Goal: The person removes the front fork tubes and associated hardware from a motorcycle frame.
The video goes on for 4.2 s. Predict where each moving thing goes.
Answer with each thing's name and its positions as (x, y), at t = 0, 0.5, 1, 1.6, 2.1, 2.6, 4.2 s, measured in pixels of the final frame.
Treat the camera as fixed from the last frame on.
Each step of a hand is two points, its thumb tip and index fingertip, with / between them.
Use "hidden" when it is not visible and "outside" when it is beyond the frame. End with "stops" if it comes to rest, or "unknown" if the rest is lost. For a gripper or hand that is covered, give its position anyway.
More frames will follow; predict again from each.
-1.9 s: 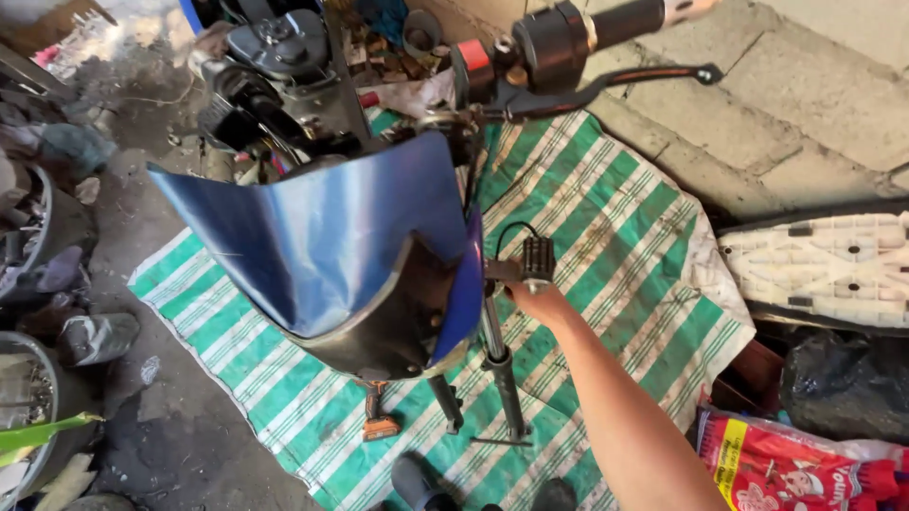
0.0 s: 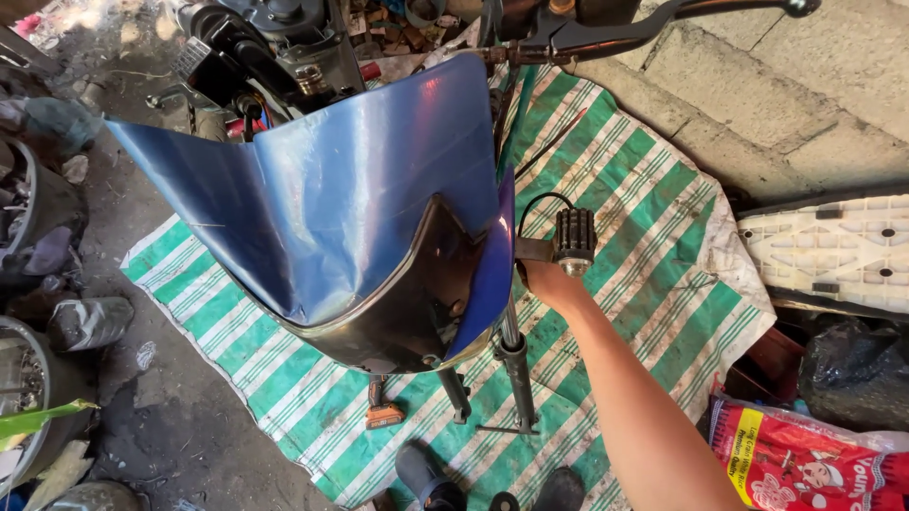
black long-handled ratchet wrench: hidden hidden hidden (569, 426) (610, 462) (635, 468) (641, 456)
small dark socket: hidden hidden (554, 316) (584, 457) (590, 435) (599, 438) (562, 455)
right hand: (517, 246)/(516, 257) (514, 256)/(516, 249) (556, 321)/(534, 307) (592, 482)/(600, 454) (648, 422)/(610, 411) (600, 494)/(630, 473) (563, 494)/(591, 464)

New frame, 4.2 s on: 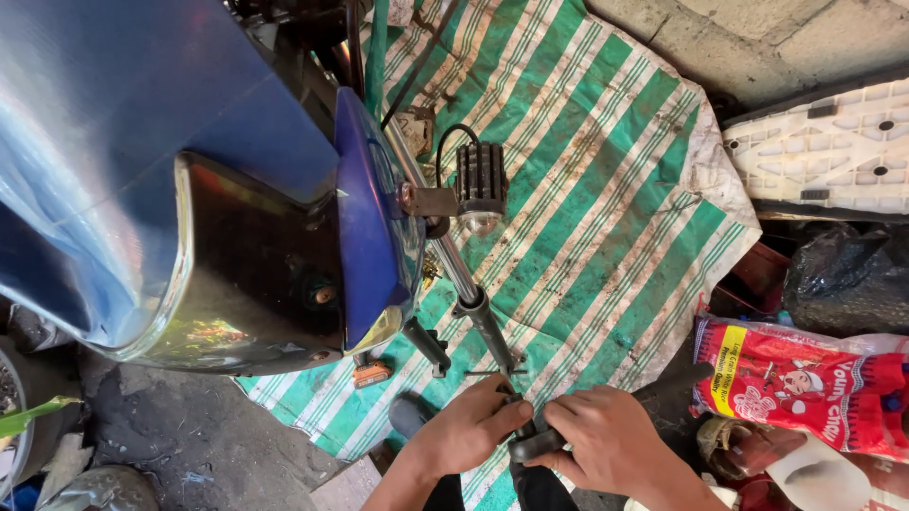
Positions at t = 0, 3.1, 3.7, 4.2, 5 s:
black long-handled ratchet wrench: (604, 414) hidden (531, 259) (531, 260) (529, 289)
left hand: (524, 406)/(513, 423) (489, 483)/(483, 451) (553, 311)/(510, 274) (550, 289)/(540, 261) (543, 371)/(544, 354)
right hand: (524, 460)/(553, 427) (507, 196)/(514, 193) (498, 178)/(500, 201) (497, 176)/(512, 156) (504, 191)/(498, 200)

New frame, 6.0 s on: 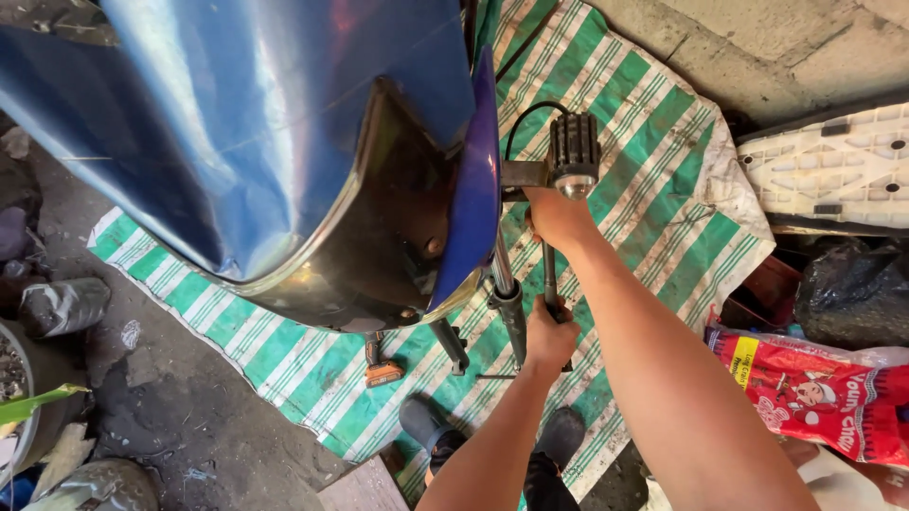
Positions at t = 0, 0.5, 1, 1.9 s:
black long-handled ratchet wrench: (550, 280) (551, 297) stops
left hand: (569, 328)/(565, 307) (569, 378)/(567, 363) (559, 338)/(557, 312) (570, 365)/(562, 342)
right hand: (530, 162)/(521, 202) (535, 206)/(526, 207) (521, 214)/(513, 203) (521, 188)/(520, 218)

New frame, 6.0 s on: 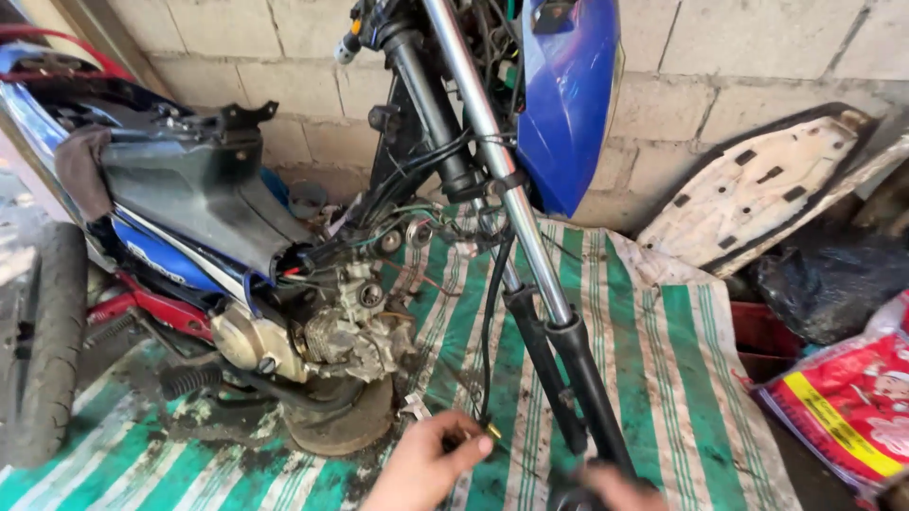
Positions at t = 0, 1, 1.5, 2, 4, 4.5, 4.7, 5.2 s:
black long-handled ratchet wrench: (575, 498) (637, 149) (571, 281) (499, 299) (550, 235) (548, 257) (510, 286) (579, 248)
left hand: (485, 447)/(480, 446) outside/(475, 504) outside/(479, 507) (484, 499)/(474, 490) unknown
right hand: (589, 494)/(582, 473) (576, 226)/(549, 195) (505, 219)/(549, 202) (491, 195)/(512, 206) (507, 210)/(540, 190) (504, 216)/(521, 219) (495, 187)/(508, 196) (512, 219)/(547, 191)

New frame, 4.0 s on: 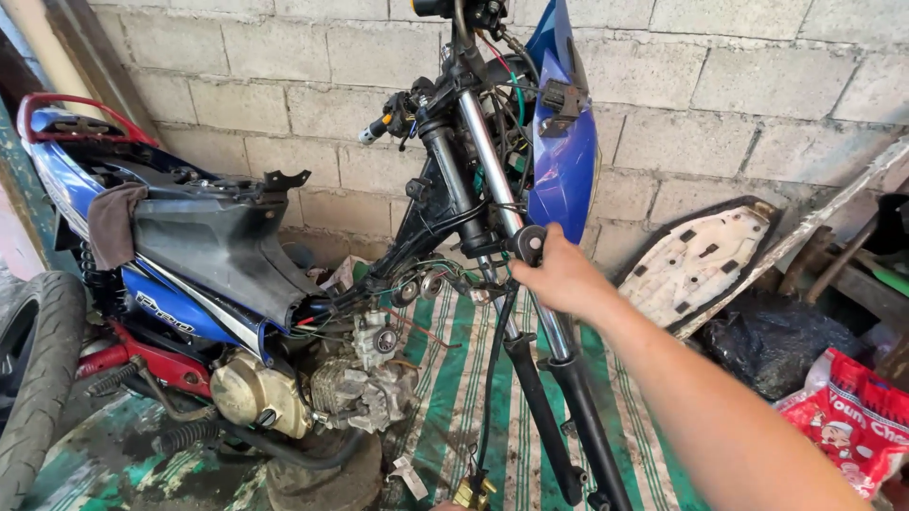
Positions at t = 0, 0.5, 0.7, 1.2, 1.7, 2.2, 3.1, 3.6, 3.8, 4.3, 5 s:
black long-handled ratchet wrench: (547, 291) (547, 308) (515, 334) (572, 302) (546, 267) (551, 310) (575, 331) (573, 334) (574, 336) (557, 340) (525, 341)
right hand: (512, 268)/(537, 255) (510, 273)/(524, 276) (504, 248)/(513, 257) (517, 276)/(544, 255) (537, 281)/(536, 248) (509, 258)/(542, 265) (513, 257)/(547, 253) (518, 251)/(545, 247) (510, 257)/(557, 241) (512, 247)/(527, 230) (506, 248)/(543, 238)

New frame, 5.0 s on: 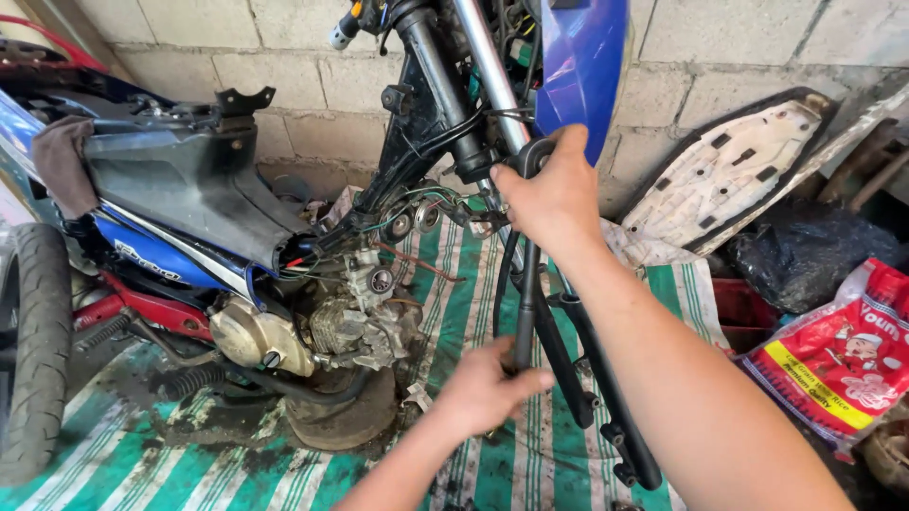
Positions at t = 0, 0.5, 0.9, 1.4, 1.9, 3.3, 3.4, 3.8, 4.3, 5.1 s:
black long-handled ratchet wrench: (528, 277) (521, 173) (524, 167) (517, 172) (587, 271) (613, 294) (617, 295) (604, 293) (603, 310) (577, 314)
left hand: (548, 381)/(529, 371) (542, 429)/(535, 421) (622, 329)/(606, 299) (638, 309)/(635, 305) (625, 310)/(625, 324) (659, 355)/(660, 348) (656, 347)/(653, 342) (644, 337)/(639, 332) (651, 364)/(651, 359) (597, 411)/(596, 405)
right hand: (504, 169)/(549, 154) (508, 180)/(526, 143) (496, 169)/(525, 145) (503, 172)/(525, 154) (506, 183)/(526, 161) (532, 188)/(580, 160) (530, 178)/(580, 151) (517, 176)/(566, 152) (525, 196)/(548, 172) (535, 201)/(560, 191)

